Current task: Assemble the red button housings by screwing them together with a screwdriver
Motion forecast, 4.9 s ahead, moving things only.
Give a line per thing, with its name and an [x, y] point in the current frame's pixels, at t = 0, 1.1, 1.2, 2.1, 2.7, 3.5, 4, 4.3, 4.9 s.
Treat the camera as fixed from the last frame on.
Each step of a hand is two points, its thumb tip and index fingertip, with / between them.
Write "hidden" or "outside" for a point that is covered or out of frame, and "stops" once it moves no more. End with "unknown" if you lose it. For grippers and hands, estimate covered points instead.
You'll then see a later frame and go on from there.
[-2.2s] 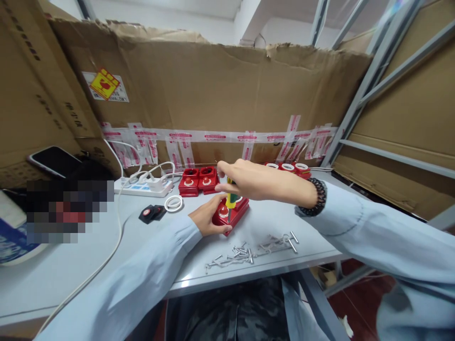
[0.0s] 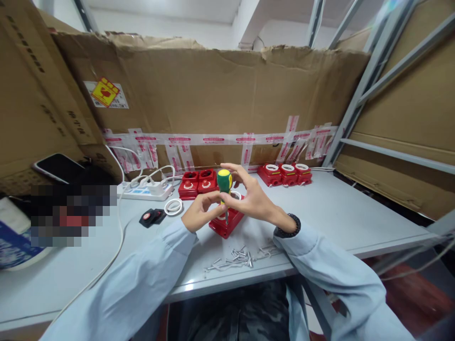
green and yellow screwdriver: [225, 193] [215, 195] [214, 196] [231, 191] [240, 181] [227, 192] [221, 193] [215, 193] [215, 199]
left hand: [230, 208]/[230, 202] [231, 211]/[223, 200] [232, 212]/[224, 203] [229, 220]/[226, 221] [234, 254]/[229, 252] [223, 227]/[223, 213] [224, 228]/[225, 208] [229, 231]/[235, 200] [231, 232]/[238, 201]
right hand: [223, 196]/[219, 167] [222, 200]/[218, 179] [221, 203]/[217, 182] [230, 194]/[227, 180] [234, 180]/[242, 164] [223, 195]/[229, 167] [217, 197]/[217, 170] [207, 193]/[208, 175] [208, 194]/[209, 187]

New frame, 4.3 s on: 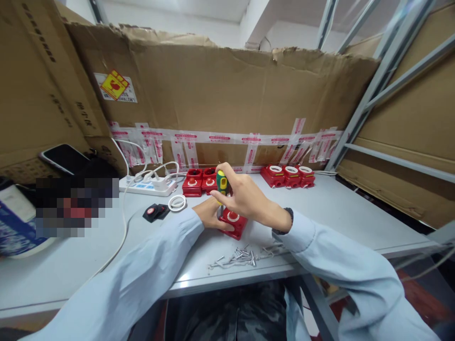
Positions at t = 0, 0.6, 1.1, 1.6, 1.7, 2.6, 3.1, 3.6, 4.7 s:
right hand: [215, 191]/[216, 172] [217, 192]/[217, 185] [227, 189]/[225, 191] [219, 180]/[225, 183] [220, 184]/[221, 184] [230, 190]/[218, 188] [224, 186]/[217, 178] [223, 192]/[216, 183] [226, 193]/[220, 178]

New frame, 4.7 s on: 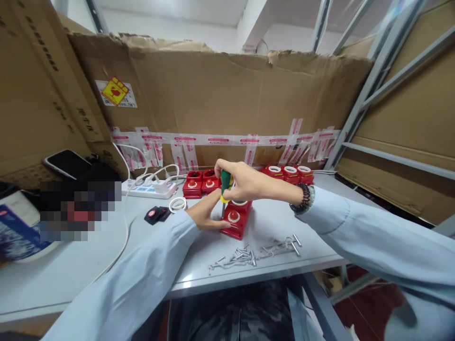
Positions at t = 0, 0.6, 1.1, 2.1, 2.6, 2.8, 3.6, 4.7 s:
green and yellow screwdriver: [225, 190] [223, 187] [225, 188] [221, 180] [265, 172] [260, 181] [259, 193] [279, 186]
red housing cover: [236, 212] [237, 210] [237, 210] [237, 210] [237, 210] [237, 210] [234, 206] [253, 169]
white plastic ring: [240, 201] [240, 199] [240, 199] [240, 199] [240, 199] [240, 199] [241, 196] [261, 164]
left hand: [229, 226]/[232, 198] [228, 217]/[221, 218] [229, 214]/[218, 220] [224, 210]/[222, 211] [237, 253]/[241, 255] [237, 231]/[237, 225] [231, 220]/[230, 199] [240, 196]/[240, 189]
right hand: [225, 194]/[219, 179] [222, 187]/[217, 170] [216, 186]/[214, 172] [216, 177]/[214, 165] [254, 170]/[255, 159] [249, 183]/[251, 179] [247, 201]/[247, 193] [262, 173]/[271, 171]

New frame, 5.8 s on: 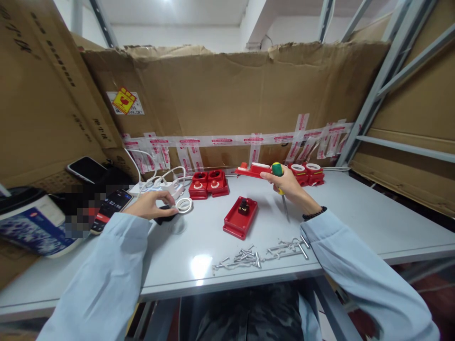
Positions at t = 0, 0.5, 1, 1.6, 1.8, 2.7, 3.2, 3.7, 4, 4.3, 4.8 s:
green and yellow screwdriver: [280, 188] [277, 183] [264, 189] [272, 188] [265, 198] [256, 207] [260, 202] [255, 206] [259, 203] [256, 208] [253, 219]
red housing cover: [254, 171] [248, 177] [242, 193] [253, 186] [246, 190] [241, 189] [244, 192] [238, 192] [243, 196] [239, 192] [234, 193]
white plastic ring: [261, 166] [255, 170] [242, 188] [242, 186] [236, 186] [231, 186] [234, 193] [228, 194] [232, 197] [229, 192] [216, 199]
left hand: [178, 212]/[173, 207] [194, 210]/[192, 203] [245, 196]/[249, 178] [244, 197]/[243, 174] [237, 189]/[239, 177] [229, 187]/[231, 179] [235, 204]/[235, 180] [229, 195]/[230, 187] [232, 207]/[234, 183] [230, 198]/[232, 188] [219, 186]/[220, 199]
right hand: [261, 174]/[271, 173] [256, 182]/[267, 175] [248, 206]/[254, 184] [250, 209]/[253, 171] [250, 202]/[247, 179] [247, 202]/[238, 190] [246, 205]/[244, 180] [245, 204]/[237, 188] [246, 208]/[242, 182] [245, 204]/[237, 189] [246, 207]/[229, 212]

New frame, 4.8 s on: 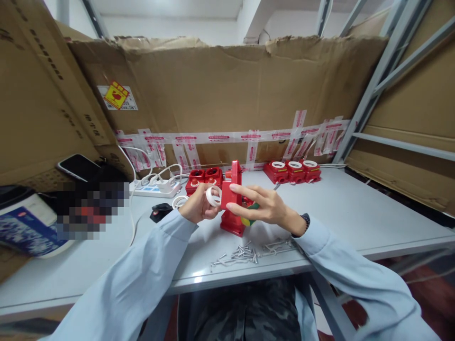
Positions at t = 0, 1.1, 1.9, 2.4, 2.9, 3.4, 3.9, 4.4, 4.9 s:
green and yellow screwdriver: [250, 216] [266, 190] [263, 183] [262, 188] [268, 180] [281, 173] [276, 178] [267, 204] [272, 185]
red housing cover: [231, 190] [245, 185] [236, 199] [241, 205] [238, 180] [233, 176] [229, 175] stops
red housing base: [235, 220] [235, 220] [235, 220] [239, 220] [239, 191] [235, 185] [231, 185] stops
white plastic ring: [213, 196] [181, 204] stops
red button housing with white ring: [277, 171] [277, 171] [277, 171] [277, 171] [277, 171] [277, 171] [271, 173] [242, 204] [230, 213]
left hand: [216, 183]/[217, 196] [224, 204]/[227, 173] [235, 212]/[230, 192] [240, 232]/[247, 211] [244, 194]/[246, 184] [239, 186]/[240, 173] [224, 189]/[223, 174] [231, 216]/[233, 191] [235, 227]/[237, 197]
right hand: [243, 204]/[226, 209] [245, 205]/[250, 168] [253, 188]/[255, 182] [255, 193]/[259, 193] [261, 183]/[265, 182] [274, 175]/[284, 168] [272, 182]/[280, 171] [261, 215]/[252, 192] [266, 165]/[267, 171]

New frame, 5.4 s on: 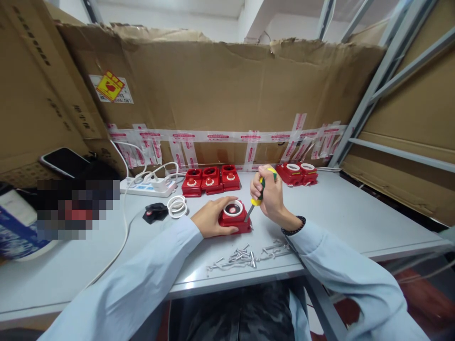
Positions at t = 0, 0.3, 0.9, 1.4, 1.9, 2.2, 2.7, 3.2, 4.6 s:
green and yellow screwdriver: [257, 194] [259, 194] [251, 192] [245, 193] [255, 194] [251, 195] [255, 195] [254, 195] [249, 195]
right hand: [260, 166]/[264, 176] [263, 164]/[267, 176] [239, 177]/[256, 184] [230, 190]/[250, 183] [247, 183]/[259, 180] [249, 188]/[245, 187] [249, 181]/[240, 173] [246, 181]/[244, 175] [254, 198]/[244, 184]

